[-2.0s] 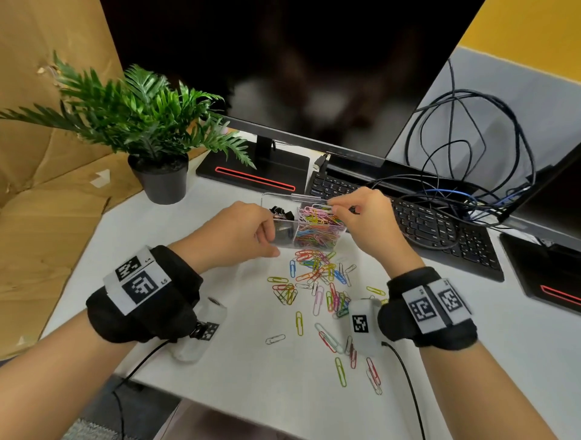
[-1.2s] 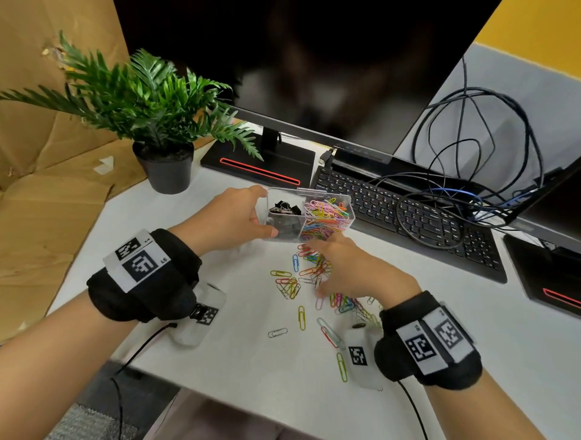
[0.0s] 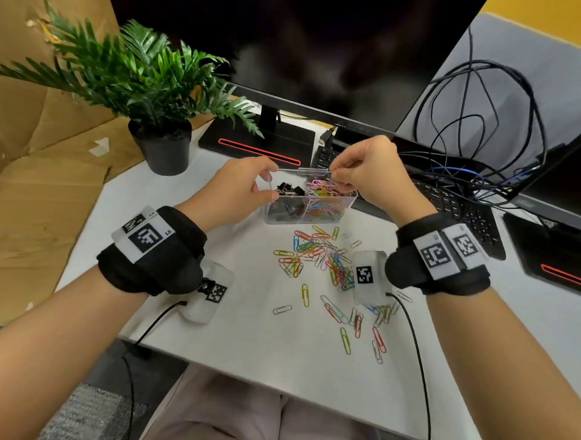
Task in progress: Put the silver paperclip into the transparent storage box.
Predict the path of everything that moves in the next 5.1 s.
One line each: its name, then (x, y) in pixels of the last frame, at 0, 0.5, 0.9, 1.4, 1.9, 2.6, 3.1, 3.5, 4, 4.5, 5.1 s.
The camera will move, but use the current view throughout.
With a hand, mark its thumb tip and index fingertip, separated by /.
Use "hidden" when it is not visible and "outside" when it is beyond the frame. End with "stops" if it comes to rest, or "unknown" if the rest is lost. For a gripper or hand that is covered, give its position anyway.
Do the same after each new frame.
small bunch of colorful paperclips: hidden hidden hidden hidden hidden hidden hidden (339, 262) (336, 252) (357, 215) (331, 181)
right hand: (334, 171)/(331, 171) (348, 190)/(325, 181) (346, 210)/(315, 188) (367, 189)/(334, 172) (360, 197)/(322, 189) (356, 248)/(354, 236) (382, 291)/(381, 274) (326, 284)/(347, 251) (348, 256)/(345, 258) (366, 218)/(358, 213) (344, 175)/(334, 173)

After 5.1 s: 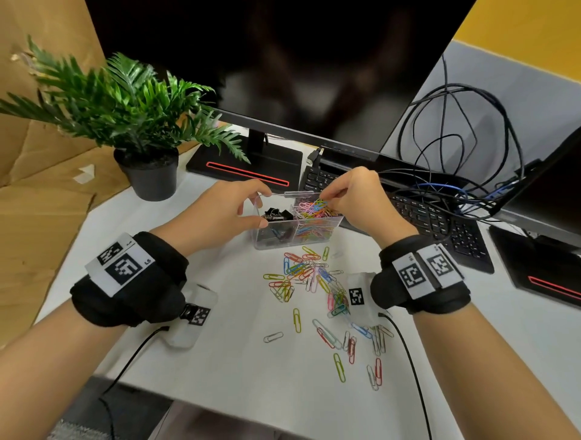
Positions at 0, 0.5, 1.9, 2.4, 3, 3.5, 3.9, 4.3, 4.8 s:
silver paperclip: (272, 337) (272, 337) (272, 337) (272, 337) (272, 337) (272, 337) (272, 337) (273, 326) (296, 284)
bunch of orange paperclips: hidden hidden (307, 255) (325, 197) (294, 212) stops
left hand: (266, 221)/(271, 194) (266, 221)/(272, 194) (277, 222)/(269, 211) (269, 285)/(278, 275) (271, 275)/(286, 251) (271, 282)/(276, 262) (269, 299)/(283, 288) (271, 312)/(282, 316) (292, 288)/(311, 281)
right hand: (331, 196)/(321, 195) (343, 240)/(338, 235) (325, 262)/(330, 263) (339, 209)/(339, 212) (297, 264)/(293, 260) (297, 299)/(297, 299) (311, 278)/(297, 267) (325, 282)/(301, 271) (321, 301)/(333, 260)

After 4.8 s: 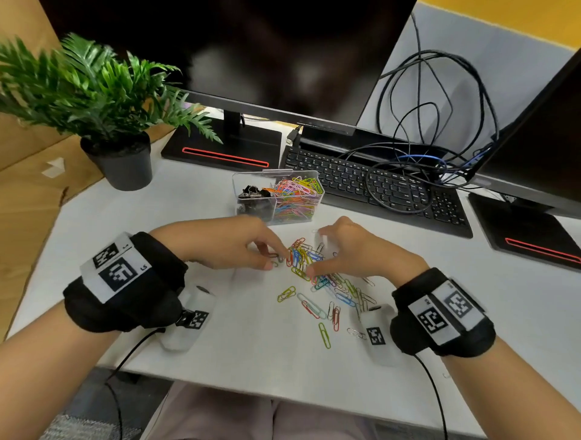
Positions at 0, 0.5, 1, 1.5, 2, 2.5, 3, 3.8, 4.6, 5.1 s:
bunch of red, orange and yellow paperclips: (301, 256) (302, 246) (319, 228) (296, 168) (287, 185) (278, 189) hidden hidden hidden hidden
left hand: (274, 264)/(293, 256) (255, 194)/(248, 149) (250, 201)/(243, 172) (244, 197)/(244, 178) stops
right hand: (304, 275)/(315, 236) (305, 254)/(298, 253) (317, 230)/(313, 230) (303, 171)/(298, 171) (298, 184)/(291, 183) (280, 186)/(269, 183) (292, 185)/(274, 193) (298, 185)/(272, 185) (302, 186)/(273, 186) (301, 184)/(292, 181)

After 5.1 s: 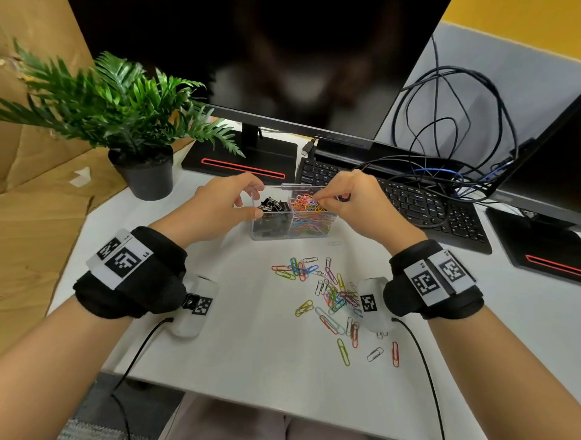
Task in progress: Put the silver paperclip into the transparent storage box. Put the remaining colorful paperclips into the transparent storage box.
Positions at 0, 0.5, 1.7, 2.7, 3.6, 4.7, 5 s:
bunch of yellow, green and pink paperclips: hidden hidden hidden hidden (330, 272) (348, 230) (329, 178)
right hand: (320, 197)/(311, 194) (326, 197)/(320, 188) (340, 364)/(354, 341) (367, 343)/(389, 306) (316, 277)/(342, 271) (346, 222)/(340, 216) (332, 177)/(331, 170)

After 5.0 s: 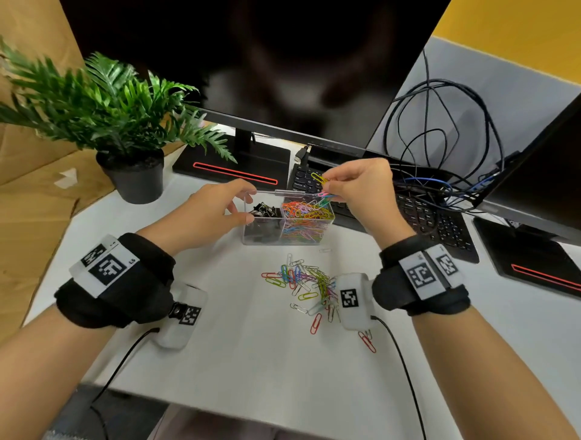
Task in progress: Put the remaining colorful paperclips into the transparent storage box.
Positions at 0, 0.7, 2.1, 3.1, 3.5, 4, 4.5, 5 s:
bunch of yellow, green and pink paperclips: (321, 186) (312, 202) hidden hidden hidden hidden hidden hidden
bunch of mixed-color paperclips: hidden (302, 274) (311, 266) (330, 210) (311, 200) hidden hidden hidden
right hand: (324, 185)/(324, 178) (323, 196)/(314, 189) (322, 262)/(314, 256) (336, 212)/(333, 216) (321, 195)/(315, 193) (336, 211)/(322, 212) (314, 224)/(283, 195) (316, 223)/(287, 199)

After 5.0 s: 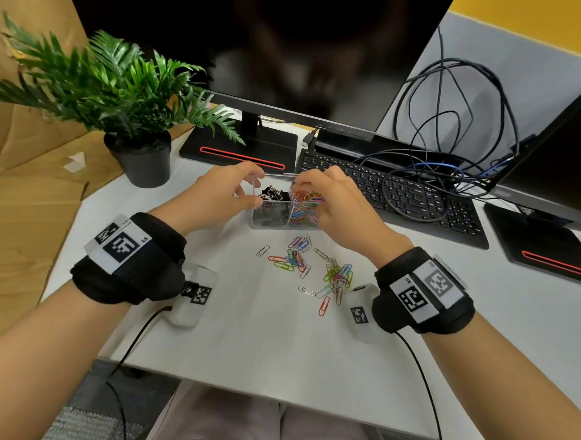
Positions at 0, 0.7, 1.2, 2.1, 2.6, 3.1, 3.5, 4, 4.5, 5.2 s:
bunch of blue and purple paperclips: (297, 250) (293, 253) (292, 247) (333, 177) (327, 184) (333, 195) hidden hidden hidden hidden
right hand: (325, 206)/(295, 182) (288, 272)/(281, 247) (310, 243)/(298, 245) (335, 183)/(335, 176) (332, 185)/(331, 178) (357, 201)/(351, 202) (352, 256)/(345, 263) (397, 335)/(397, 318) (347, 269)/(350, 269) (329, 253)/(316, 254)

